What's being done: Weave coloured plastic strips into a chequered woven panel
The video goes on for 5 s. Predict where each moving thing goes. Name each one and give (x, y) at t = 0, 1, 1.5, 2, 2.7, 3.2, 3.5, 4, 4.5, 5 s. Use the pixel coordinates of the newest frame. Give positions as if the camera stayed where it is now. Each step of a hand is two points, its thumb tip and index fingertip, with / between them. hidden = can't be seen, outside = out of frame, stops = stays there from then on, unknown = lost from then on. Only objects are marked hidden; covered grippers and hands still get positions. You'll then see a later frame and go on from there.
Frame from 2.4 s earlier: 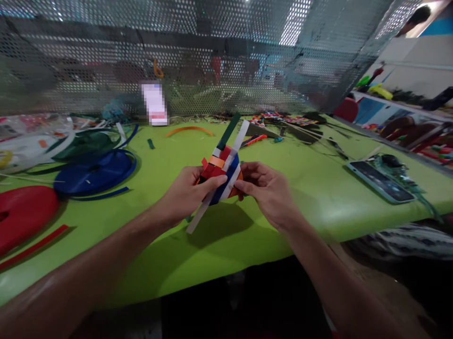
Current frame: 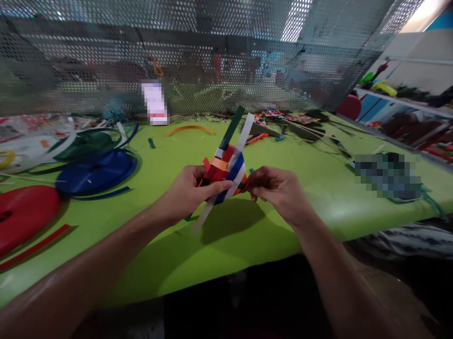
left hand: (235, 185)/(227, 187) (234, 182)/(227, 182) (234, 186)/(226, 188) (239, 189)/(229, 191) (234, 185)/(224, 184) (233, 183)/(224, 187) (233, 185)/(229, 176) (226, 183)/(228, 176) (233, 181)/(219, 166) (226, 181)/(221, 160)
right hand: (247, 190)/(250, 185) (243, 188)/(247, 190) (250, 194)/(248, 187) (249, 196)/(247, 188) (244, 182)/(242, 170) (225, 175)/(227, 175) (230, 175)/(232, 176) (229, 171)/(232, 174) (237, 165)/(232, 167) (240, 159)/(236, 165)

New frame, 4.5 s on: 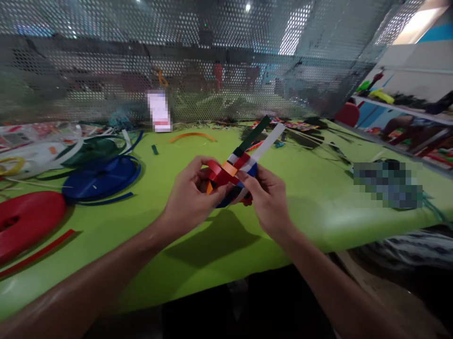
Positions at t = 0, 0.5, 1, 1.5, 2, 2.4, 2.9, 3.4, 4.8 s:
multicoloured woven plastic strip panel: (231, 181) (230, 178) (225, 175) (222, 169) (225, 175) (225, 178) (225, 173) (230, 172) (234, 178)
left hand: (235, 188)/(222, 173) (228, 188)/(223, 167) (227, 182)/(219, 164) (220, 177)/(210, 158) (224, 183)/(217, 161) (225, 184)/(220, 164) (216, 179)/(218, 161) (216, 167)/(217, 167) (219, 175)/(221, 175)
right hand: (239, 172)/(234, 174) (241, 167)/(238, 172) (244, 180)/(241, 166) (242, 190)/(244, 196) (223, 168)/(225, 166) (220, 177)/(229, 161) (222, 175)/(230, 168) (226, 172)/(231, 163) (221, 170)/(229, 172)

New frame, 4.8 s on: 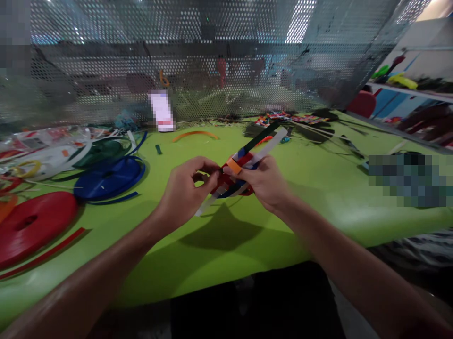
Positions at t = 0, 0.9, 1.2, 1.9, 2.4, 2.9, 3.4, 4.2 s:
multicoloured woven plastic strip panel: (234, 176) (234, 186) (234, 187) (222, 181) (221, 180) (224, 181) stops
left hand: (219, 174)/(221, 174) (232, 198)/(234, 194) (232, 199)/(237, 195) (230, 193)/(229, 182) (233, 192)/(231, 184) stops
right hand: (220, 169)/(229, 170) (216, 180)/(229, 181) (218, 177)/(229, 181) (230, 186)/(227, 185) (232, 181)/(229, 181) (232, 184)/(233, 178) (231, 185)/(234, 177) (230, 185)/(235, 175)

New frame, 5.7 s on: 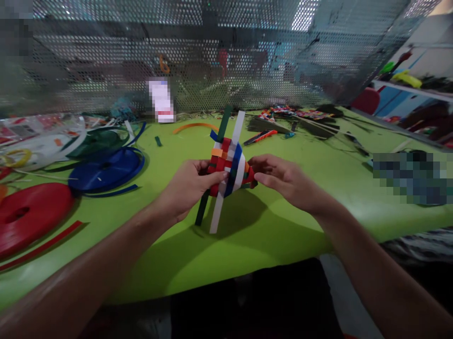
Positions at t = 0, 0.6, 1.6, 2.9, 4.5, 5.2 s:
multicoloured woven plastic strip panel: (229, 168) (216, 158) (219, 159) (224, 164) (224, 166) (224, 156)
left hand: (239, 179)/(233, 171) (228, 165)/(224, 161) (233, 168)/(228, 163) (229, 169)/(228, 163) (228, 170)/(227, 166) (218, 155)/(220, 156)
right hand: (252, 177)/(247, 167) (240, 167)/(236, 149) (218, 162)/(237, 163) (223, 167)/(235, 166) (224, 168)/(235, 169) (225, 155)/(238, 157)

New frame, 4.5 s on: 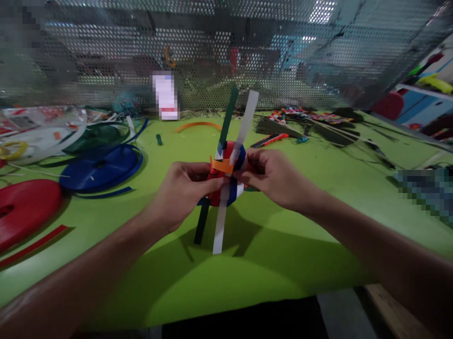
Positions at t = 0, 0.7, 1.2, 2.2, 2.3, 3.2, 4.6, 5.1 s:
multicoloured woven plastic strip panel: (227, 174) (229, 162) (228, 167) (227, 168) (226, 168) (224, 167) (217, 154) (219, 157)
left hand: (232, 179)/(231, 174) (221, 161)/(223, 162) (224, 168)/(228, 160) (224, 170)/(229, 162) (223, 170)/(229, 163) (221, 167)/(225, 162) (208, 156)/(210, 151) (209, 159)/(212, 155)
right hand: (228, 176)/(240, 177) (230, 162)/(245, 164) (226, 168)/(243, 170) (228, 167)/(244, 168) (228, 167)/(241, 169) (231, 169)/(241, 172) (253, 159)/(244, 146) (249, 165)/(240, 156)

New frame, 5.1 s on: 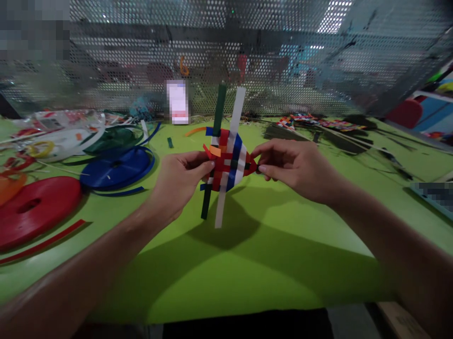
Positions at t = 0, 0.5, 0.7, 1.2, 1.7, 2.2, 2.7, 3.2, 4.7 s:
multicoloured woven plastic strip panel: (229, 161) (228, 164) (231, 165) (235, 170) (237, 171) (238, 173) (238, 175) (236, 175) (225, 161)
left hand: (219, 162)/(222, 159) (223, 164)/(225, 160) (225, 165)/(228, 160) (227, 167)/(233, 165) (239, 171)/(239, 167) (241, 172)/(241, 171) (241, 174)/(236, 170) (238, 173)/(236, 171) (224, 160)/(222, 157)
right hand: (258, 170)/(250, 160) (248, 173)/(247, 172) (248, 174)/(246, 175) (237, 178)/(248, 182) (234, 178)/(240, 176) (238, 177)/(243, 179) (236, 181)/(251, 189) (233, 178)/(240, 180) (247, 173)/(246, 156)

